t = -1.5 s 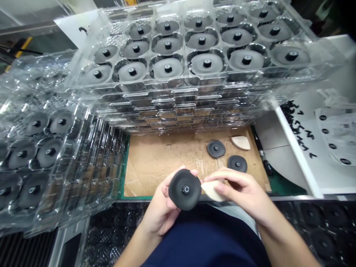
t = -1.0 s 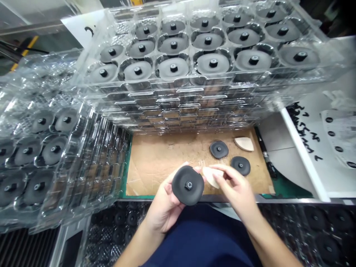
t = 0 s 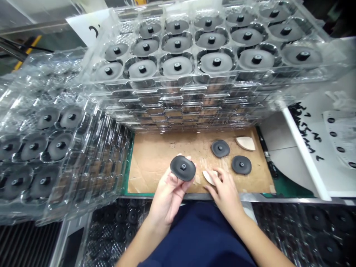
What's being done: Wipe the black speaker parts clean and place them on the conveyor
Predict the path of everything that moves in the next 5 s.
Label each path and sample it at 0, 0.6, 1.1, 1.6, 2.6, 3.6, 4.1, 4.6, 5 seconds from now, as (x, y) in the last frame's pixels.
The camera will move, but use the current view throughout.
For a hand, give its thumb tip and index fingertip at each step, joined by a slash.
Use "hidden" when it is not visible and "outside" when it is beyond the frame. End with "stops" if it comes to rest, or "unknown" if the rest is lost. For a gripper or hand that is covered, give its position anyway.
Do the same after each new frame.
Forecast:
black oval speaker part: (183, 168) (185, 177) (188, 175) (179, 174) (182, 178) (190, 173) (197, 193) (189, 183) (185, 168)
white wedge-shaped sponge: (210, 177) (214, 171) (202, 165) (216, 179) (213, 201) (181, 188) (196, 174) (195, 182) (195, 188)
left hand: (176, 171)/(180, 156) (178, 184)/(186, 161) (187, 179)/(184, 159) (168, 178)/(176, 154) (178, 189)/(180, 158) (195, 190)/(192, 165) (195, 199)/(202, 175) (184, 186)/(194, 170) (177, 171)/(185, 156)
right hand: (207, 182)/(206, 172) (215, 172)/(208, 165) (215, 177)/(201, 169) (221, 176)/(213, 171) (214, 195)/(203, 191) (198, 190)/(183, 182) (201, 178)/(184, 179) (194, 174)/(174, 171) (202, 178)/(197, 175)

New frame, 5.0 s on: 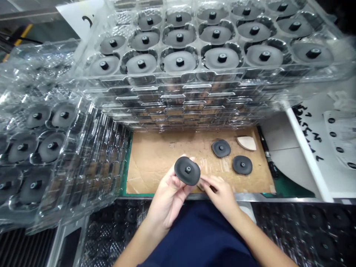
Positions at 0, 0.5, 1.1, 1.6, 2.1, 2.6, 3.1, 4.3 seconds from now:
black oval speaker part: (187, 171) (188, 177) (195, 185) (192, 176) (181, 165) (191, 181) (194, 183) outside
white wedge-shaped sponge: (200, 193) (199, 201) (205, 208) (211, 189) (197, 183) (188, 174) (210, 199) hidden
left hand: (180, 174)/(186, 157) (193, 180)/(191, 161) (200, 194)/(194, 164) (196, 182)/(186, 157) (183, 169)/(173, 149) (191, 173)/(188, 155) (196, 182)/(191, 161) outside
right hand: (203, 179)/(198, 176) (194, 188)/(180, 186) (209, 198)/(195, 193) (218, 193)/(202, 185) (201, 176)/(195, 174) (199, 184)/(185, 181) (216, 197)/(202, 196) unknown

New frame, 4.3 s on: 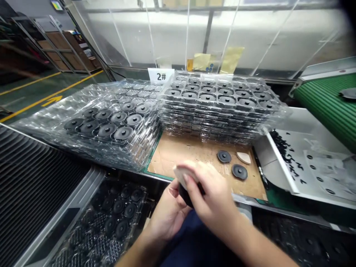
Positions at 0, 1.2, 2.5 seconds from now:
black oval speaker part: (190, 192) (196, 151) (191, 147)
white wedge-shaped sponge: (184, 176) (192, 146) (199, 147)
left hand: (191, 192)/(189, 177) (198, 151)/(199, 147) (191, 144)/(192, 144)
right hand: (191, 189)/(178, 182) (201, 139)/(192, 138) (201, 141)/(194, 142)

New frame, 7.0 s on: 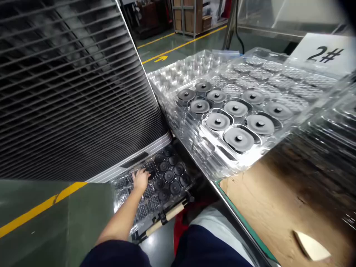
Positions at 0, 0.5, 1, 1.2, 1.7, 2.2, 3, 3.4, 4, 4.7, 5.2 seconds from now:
white wedge-shaped sponge: (311, 247) (311, 247) (311, 247) (311, 247) (307, 233) outside outside outside outside outside outside
black oval speaker part: hidden hidden outside outside (321, 198) outside outside outside outside outside outside
left hand: (153, 174)/(150, 170) (186, 197)/(184, 200) outside outside (320, 193)/(304, 182) outside/(346, 191) outside outside outside outside outside

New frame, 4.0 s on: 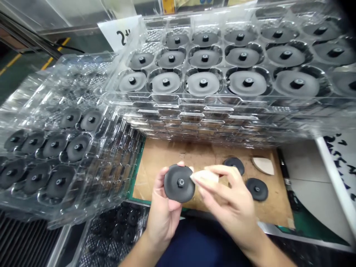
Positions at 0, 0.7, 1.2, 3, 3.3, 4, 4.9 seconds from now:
white wedge-shaped sponge: (205, 179) (214, 168) (201, 195) hidden (193, 189) (205, 184) (194, 231)
black oval speaker part: (180, 183) (184, 184) (177, 183) (202, 232) (195, 210) (182, 190) (186, 202)
left hand: (177, 206)/(167, 172) (186, 200)/(171, 171) (181, 190)/(169, 167) (203, 216)/(203, 203) (188, 227)/(201, 193) (173, 192)/(180, 173) (189, 211)/(185, 176)
right hand: (201, 200)/(189, 191) (208, 185)/(198, 171) (206, 198)/(196, 189) (202, 219)/(182, 233) (205, 197)/(185, 197) (203, 182)/(199, 178) (192, 219)/(177, 212)

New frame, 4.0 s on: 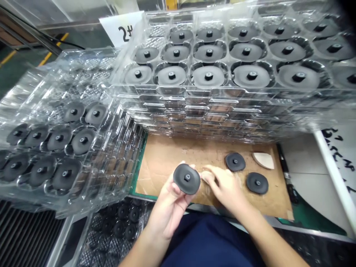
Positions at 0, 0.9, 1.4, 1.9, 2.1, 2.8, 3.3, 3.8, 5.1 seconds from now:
white wedge-shaped sponge: (207, 177) (204, 215) (218, 187) (215, 176) (214, 173) hidden hidden (239, 226) (224, 222)
black oval speaker part: (187, 179) (192, 189) (203, 190) (206, 206) (200, 198) (206, 204) (209, 210) (207, 197) (205, 197)
left hand: (179, 181)/(185, 164) (197, 195)/(190, 166) (205, 202)/(196, 167) (202, 202)/(211, 180) (183, 204)/(199, 176) unknown
right hand: (206, 174)/(202, 171) (201, 202)/(185, 196) (228, 190)/(211, 182) (218, 193)/(193, 193) (215, 172)/(206, 166) (224, 187)/(202, 191) (227, 209)/(203, 209) (234, 221)/(220, 216) (232, 223)/(211, 210)

